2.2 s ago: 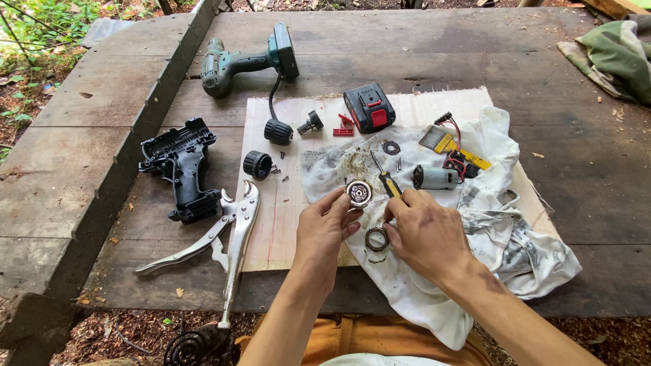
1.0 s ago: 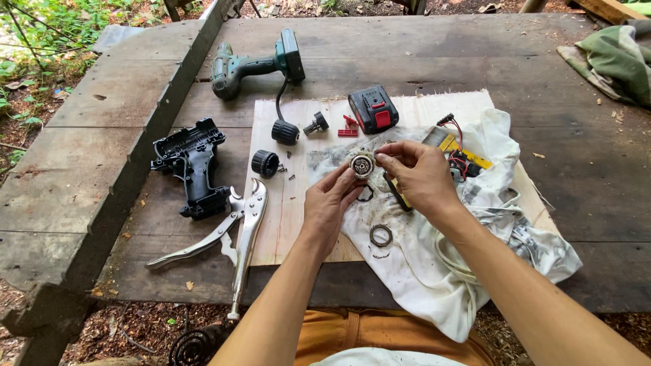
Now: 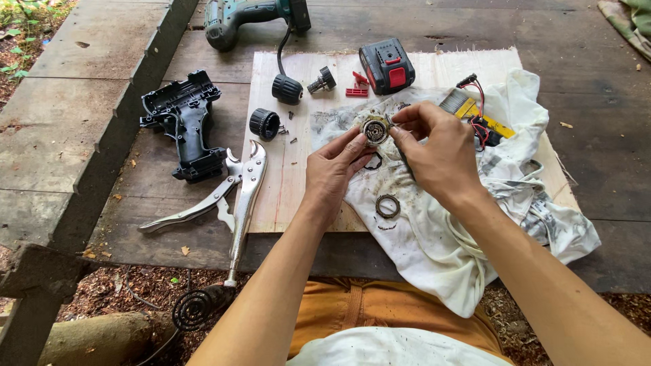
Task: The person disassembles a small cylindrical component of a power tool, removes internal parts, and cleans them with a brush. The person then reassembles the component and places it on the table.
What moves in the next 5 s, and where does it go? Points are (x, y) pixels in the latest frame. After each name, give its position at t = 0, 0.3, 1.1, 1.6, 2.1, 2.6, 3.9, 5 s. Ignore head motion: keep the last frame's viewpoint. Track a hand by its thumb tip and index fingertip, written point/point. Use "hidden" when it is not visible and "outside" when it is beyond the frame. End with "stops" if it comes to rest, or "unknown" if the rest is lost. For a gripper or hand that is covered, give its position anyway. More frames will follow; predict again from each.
right hand: (395, 131)/(399, 119) (390, 127)/(390, 117) (389, 131)/(389, 122) stops

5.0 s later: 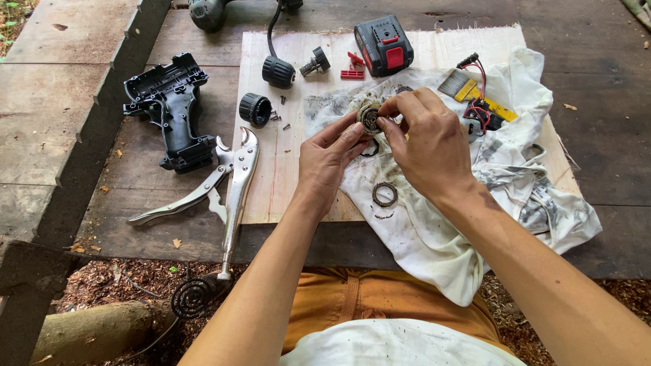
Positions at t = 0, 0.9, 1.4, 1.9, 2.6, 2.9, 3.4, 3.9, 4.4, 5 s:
round metal gearbox housing: (370, 117) (375, 108) (378, 87) stops
left hand: (356, 127)/(360, 114) (359, 117)/(362, 107) (364, 96)/(359, 86) (364, 96)/(357, 88) (360, 95)/(358, 90) (358, 94)/(358, 89) stops
right hand: (382, 120)/(387, 109) (389, 106)/(396, 100) (384, 98)/(398, 88) (384, 97)/(396, 92) (383, 98)/(393, 93) (392, 88)/(398, 86) (390, 85)/(391, 79) (392, 82)/(395, 73) (388, 93)/(393, 82) (386, 95)/(389, 82)

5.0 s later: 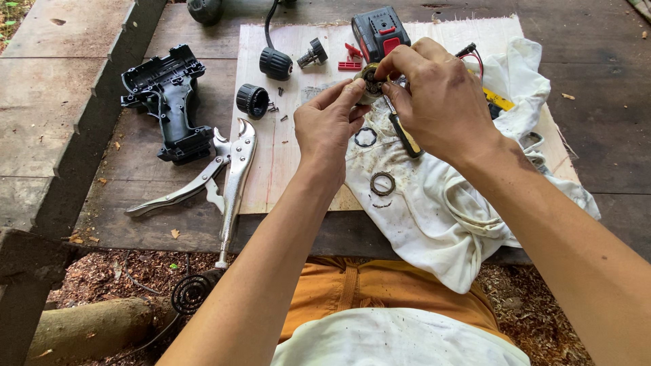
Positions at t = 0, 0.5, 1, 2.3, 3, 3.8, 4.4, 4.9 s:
right hand: (384, 85)/(386, 72) (389, 78)/(395, 72) (390, 74)/(392, 65) (392, 74)/(389, 61) (398, 69)/(404, 58) (393, 83)/(397, 70) (397, 67)/(400, 59) (392, 71)/(394, 62)

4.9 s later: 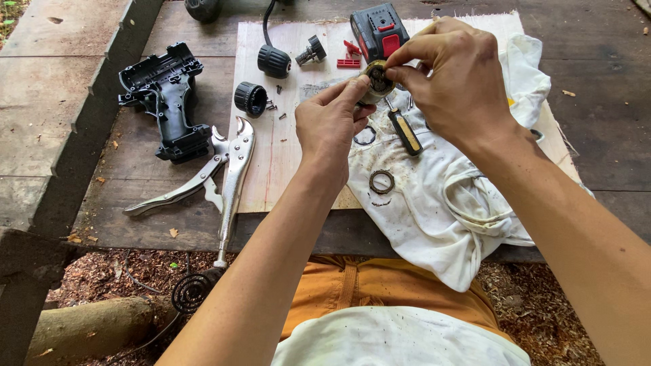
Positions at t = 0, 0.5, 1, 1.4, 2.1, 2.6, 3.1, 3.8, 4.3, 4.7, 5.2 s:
left hand: (364, 78)/(366, 80) (366, 75)/(370, 78) (359, 74)/(371, 80) (377, 77)/(373, 84) (374, 70)/(374, 87) (371, 73)/(374, 86) (369, 73)/(377, 84) (368, 70)/(377, 79) (371, 68)/(377, 81) (372, 73)/(376, 81) (376, 68)/(374, 77)
right hand: (391, 68)/(393, 60) (390, 67)/(395, 58) (389, 66)/(381, 67) (387, 72)/(377, 73) (384, 78)/(373, 73) (382, 73)/(372, 71) (379, 78)/(369, 72) (378, 74)/(374, 70) (380, 73)/(377, 70) (389, 72)/(382, 69) (390, 71)/(385, 67)

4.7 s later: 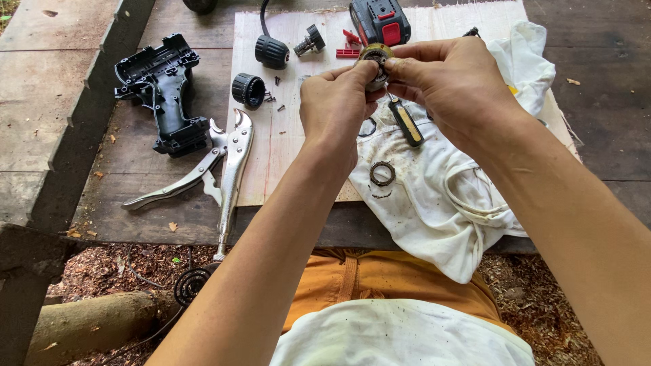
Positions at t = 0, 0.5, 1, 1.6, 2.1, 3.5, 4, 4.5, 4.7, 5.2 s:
round metal gearbox housing: (375, 65) (377, 63) (379, 64) (372, 78) (371, 78) (367, 98) (371, 89) (378, 88) (381, 92) (380, 96)
left hand: (372, 62)/(376, 71) (376, 57)/(374, 67) (377, 56)/(377, 72) (371, 69)/(380, 78) (369, 72)/(376, 81) (360, 78)/(379, 90) (359, 69)/(374, 88) (371, 66)/(378, 80) (375, 72)/(378, 85) (370, 72)/(379, 86)
right hand: (389, 61)/(383, 58) (390, 60)/(385, 56) (392, 56)/(384, 57) (382, 70)/(376, 61) (383, 73)/(378, 63) (377, 86)/(372, 77) (395, 73)/(393, 66) (386, 81)/(386, 68) (386, 82)/(388, 74) (384, 86)/(392, 76)

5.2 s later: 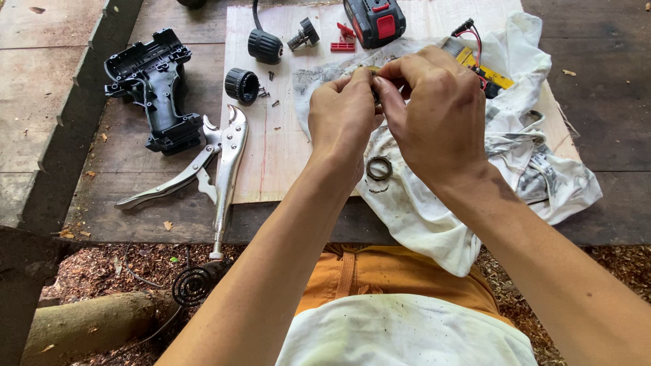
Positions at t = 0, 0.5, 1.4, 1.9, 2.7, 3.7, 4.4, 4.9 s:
round metal gearbox housing: (375, 89) (377, 80) (382, 88) (380, 84) (381, 83) (376, 90) (391, 97) (388, 95)
left hand: (365, 66)/(375, 80) (365, 63)/(380, 80) (372, 67)/(389, 81) (368, 68)/(381, 82) (373, 72)/(381, 81) (362, 76)/(380, 88) (382, 81)/(400, 96) (379, 76)/(397, 95)
right hand: (380, 79)/(387, 69) (395, 71)/(394, 56) (387, 79)/(387, 66) (393, 70)/(391, 62) (385, 86)/(394, 77) (396, 87)/(401, 71) (401, 88)/(397, 83) (398, 82)/(392, 84)

